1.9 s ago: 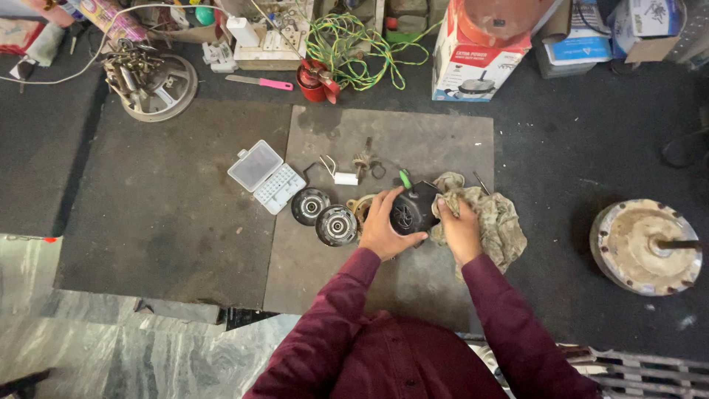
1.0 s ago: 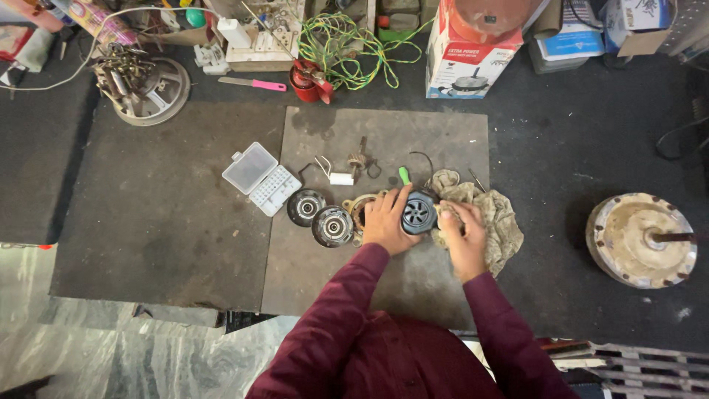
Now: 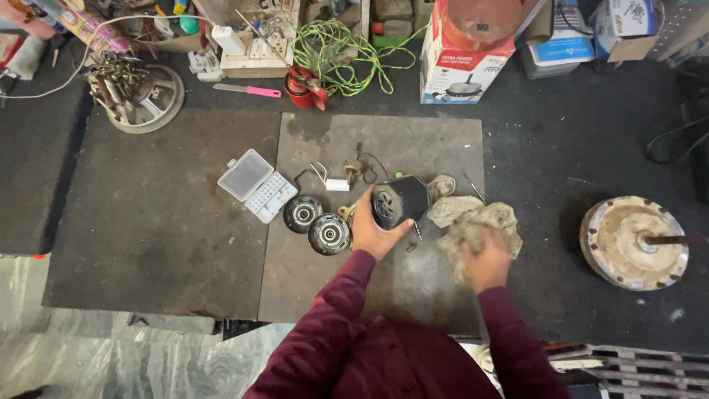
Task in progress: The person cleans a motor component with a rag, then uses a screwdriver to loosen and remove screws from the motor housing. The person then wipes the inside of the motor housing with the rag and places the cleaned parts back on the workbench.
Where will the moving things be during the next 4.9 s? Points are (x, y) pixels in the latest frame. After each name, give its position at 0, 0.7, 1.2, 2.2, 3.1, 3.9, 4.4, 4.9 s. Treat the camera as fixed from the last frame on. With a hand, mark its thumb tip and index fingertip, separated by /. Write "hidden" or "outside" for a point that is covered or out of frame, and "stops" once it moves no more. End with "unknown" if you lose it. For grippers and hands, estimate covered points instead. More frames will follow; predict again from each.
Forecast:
black cylindrical motor housing: (399, 202) (412, 211) (435, 193) (400, 202) stops
dirty beige rag: (479, 231) (525, 218) stops
beige stator ring with lugs: (353, 219) (353, 219) (374, 224) (364, 225) (359, 219) (350, 215) (383, 224) (385, 227)
black round end cap with bearing: (302, 214) (302, 214) (302, 214) (302, 214) (328, 218) (344, 224) (344, 224) (338, 207)
black round end cap with bearing: (329, 234) (329, 234) (329, 234) (322, 261) (333, 261) (324, 262) (318, 262) (318, 262)
left hand: (410, 222)/(370, 186) (406, 219)/(381, 188) (392, 229)/(382, 208) (365, 254)/(346, 232) (320, 223)/(311, 207) (328, 235)/(325, 216) (347, 257)/(342, 238) (313, 205)/(336, 210)
right hand: (464, 240)/(476, 224) (429, 224)/(443, 200) (458, 193)/(459, 189) (376, 236)/(384, 217) (350, 228)/(366, 198) (345, 216)/(361, 188) (375, 228)/(395, 200) (374, 232)/(395, 202)

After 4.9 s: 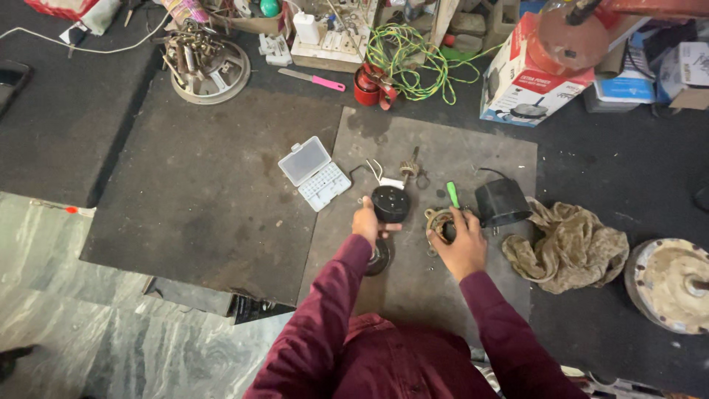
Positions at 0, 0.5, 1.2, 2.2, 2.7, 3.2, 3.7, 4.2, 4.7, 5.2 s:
beige stator ring with lugs: (446, 228) (446, 228) (447, 230) (400, 248) (398, 249) (400, 247) (401, 250) (403, 254) (388, 209) (374, 197)
left hand: (364, 198)/(384, 207) (373, 201)/(382, 213) (370, 232)/(364, 221) (367, 232)/(381, 233) (385, 243)/(382, 235) (383, 238)/(378, 235) (400, 253)/(380, 238) (399, 251)/(382, 242) (391, 216)/(369, 201) (377, 200)/(355, 190)
right hand: (429, 233)/(453, 207) (430, 233)/(454, 207) (430, 234)/(459, 210) (387, 263)/(402, 227) (388, 267)/(401, 228) (405, 248)/(418, 223) (417, 244)/(418, 236) (421, 241)/(418, 240) (423, 211)/(422, 203) (406, 227)/(418, 212)

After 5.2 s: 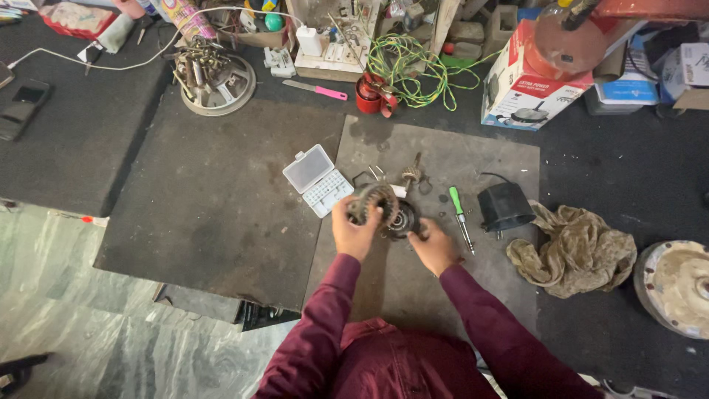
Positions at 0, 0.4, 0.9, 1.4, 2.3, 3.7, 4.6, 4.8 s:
beige stator ring with lugs: (374, 206) (377, 223) (387, 231) (385, 231) (383, 229) stops
black round end cap with bearing: (399, 219) (436, 238) stops
rusty rotor with shaft: (412, 175) (412, 175) (412, 175) (410, 179) (406, 206) (381, 227) stops
left hand: (378, 208)/(356, 199) (372, 221)/(357, 215) (380, 230)/(358, 208) (382, 232)/(374, 207) (391, 253)/(376, 207) stops
right hand: (409, 235)/(421, 220) (447, 228)/(454, 225) (446, 212)/(450, 199) (410, 192)/(415, 167) (412, 212)/(413, 199) (383, 223)/(381, 214) (384, 228)/(381, 221) (384, 227)/(383, 220)

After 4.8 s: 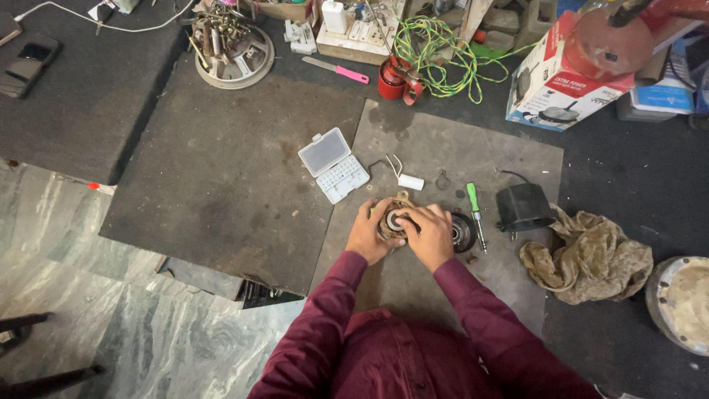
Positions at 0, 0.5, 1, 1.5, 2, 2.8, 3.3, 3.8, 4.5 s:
beige stator ring with lugs: (394, 221) (394, 222) (402, 223) (405, 224) (404, 224) (413, 230) (405, 232) (416, 236) (415, 239)
rusty rotor with shaft: (395, 219) (398, 220) (407, 224) (411, 225) (410, 226) (423, 235) (408, 233) (416, 236) (416, 239)
left hand: (402, 246)/(389, 198) (396, 220)/(378, 214) (404, 227)/(384, 215) (409, 224)/(388, 213) (405, 222)/(389, 212) (421, 228)/(399, 211) (402, 228)/(399, 220) (411, 235)/(401, 216) (411, 236)/(405, 217)
right hand: (399, 221)/(398, 214) (404, 222)/(404, 215) (417, 231)/(417, 222) (418, 231)/(420, 225) (416, 233)/(417, 226) (427, 242)/(430, 229) (425, 239)/(438, 221) (424, 239)/(426, 219) (424, 240)/(427, 226)

